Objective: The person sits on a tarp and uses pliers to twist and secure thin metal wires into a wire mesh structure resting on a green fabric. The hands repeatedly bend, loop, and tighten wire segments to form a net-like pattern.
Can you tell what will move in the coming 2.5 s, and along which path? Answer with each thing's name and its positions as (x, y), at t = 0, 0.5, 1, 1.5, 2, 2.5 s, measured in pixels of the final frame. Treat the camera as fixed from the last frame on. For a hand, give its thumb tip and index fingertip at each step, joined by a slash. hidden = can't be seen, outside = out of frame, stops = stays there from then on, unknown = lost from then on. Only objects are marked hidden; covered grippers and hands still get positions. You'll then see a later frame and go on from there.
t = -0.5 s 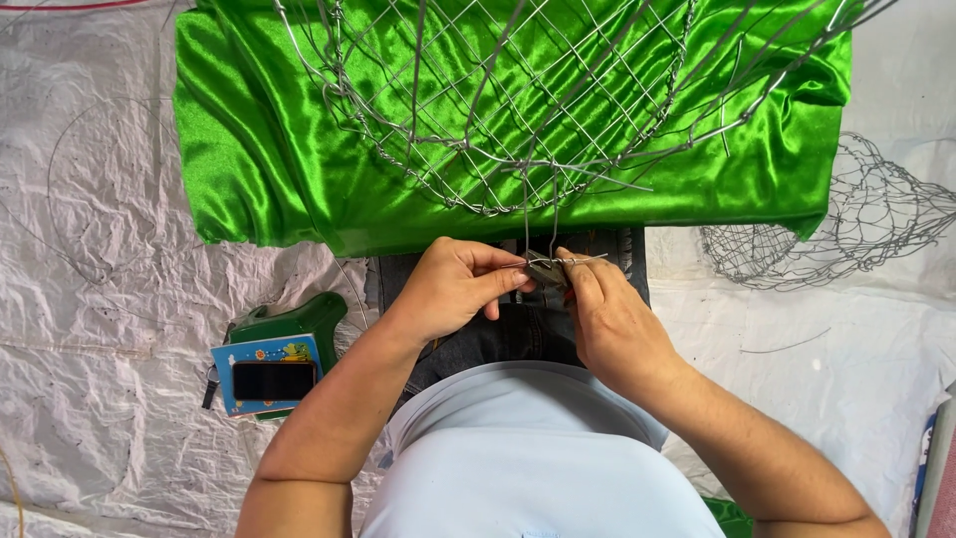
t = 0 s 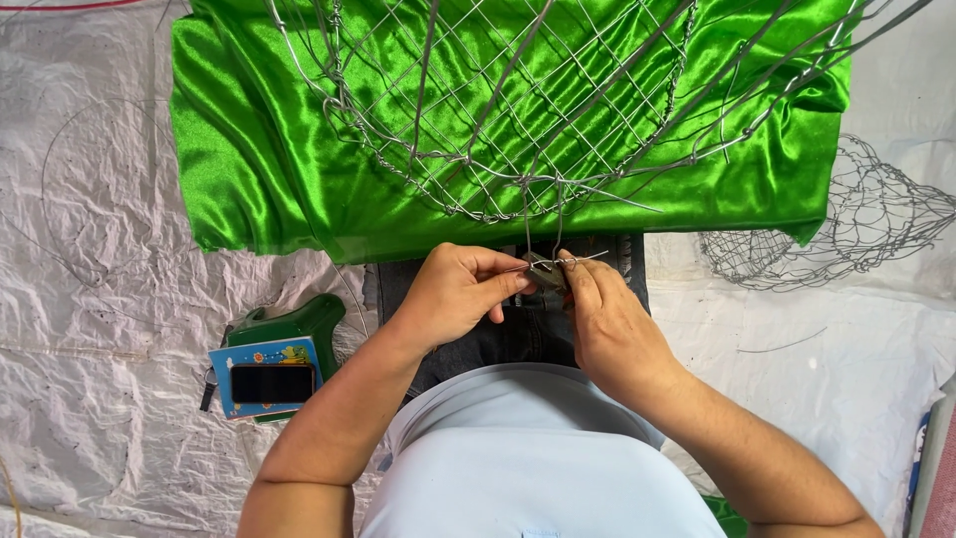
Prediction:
right hand: (575, 301)/(565, 261) (580, 302)/(568, 269) (556, 308)/(565, 273) (558, 304)/(567, 271) (545, 323)/(552, 264) (542, 305)/(549, 261)

